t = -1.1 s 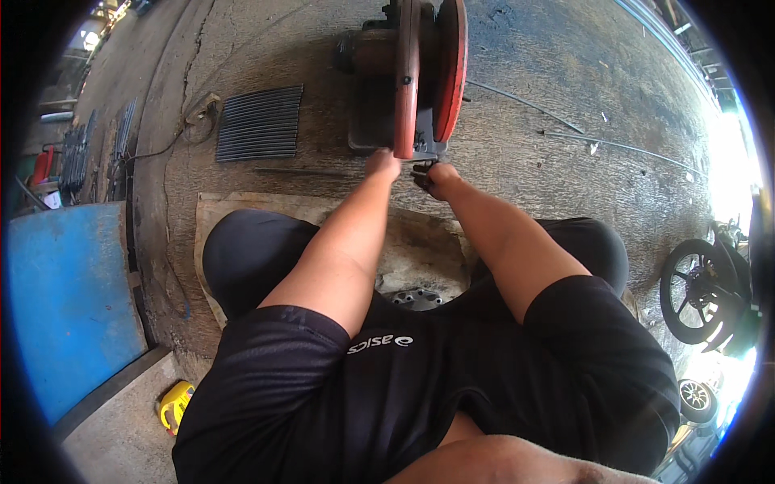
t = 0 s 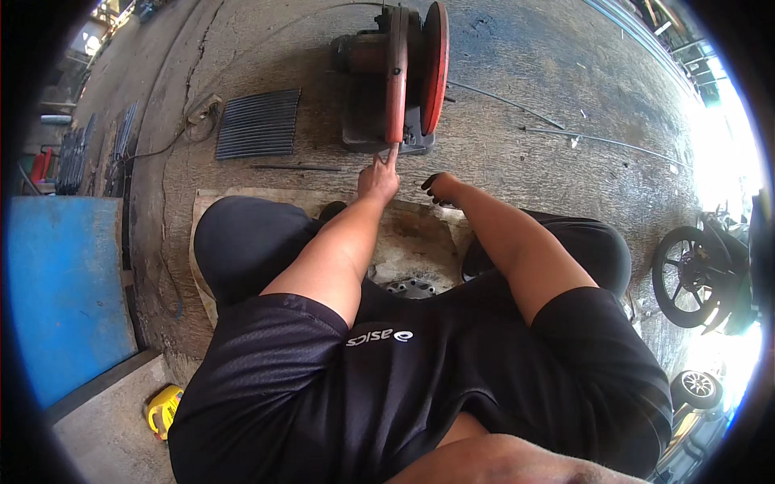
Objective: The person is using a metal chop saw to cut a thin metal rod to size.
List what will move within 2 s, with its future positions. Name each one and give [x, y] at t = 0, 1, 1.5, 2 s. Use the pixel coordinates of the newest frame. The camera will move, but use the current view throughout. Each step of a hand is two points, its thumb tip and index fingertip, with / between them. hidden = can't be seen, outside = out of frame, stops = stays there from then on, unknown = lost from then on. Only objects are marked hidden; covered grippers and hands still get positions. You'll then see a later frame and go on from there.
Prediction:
left hand: [388, 174]/[388, 157] [391, 181]/[392, 142] [403, 183]/[413, 160] [399, 183]/[409, 167]
right hand: [428, 194]/[416, 191] [431, 181]/[424, 174] [425, 178]/[423, 174] [432, 193]/[432, 182]

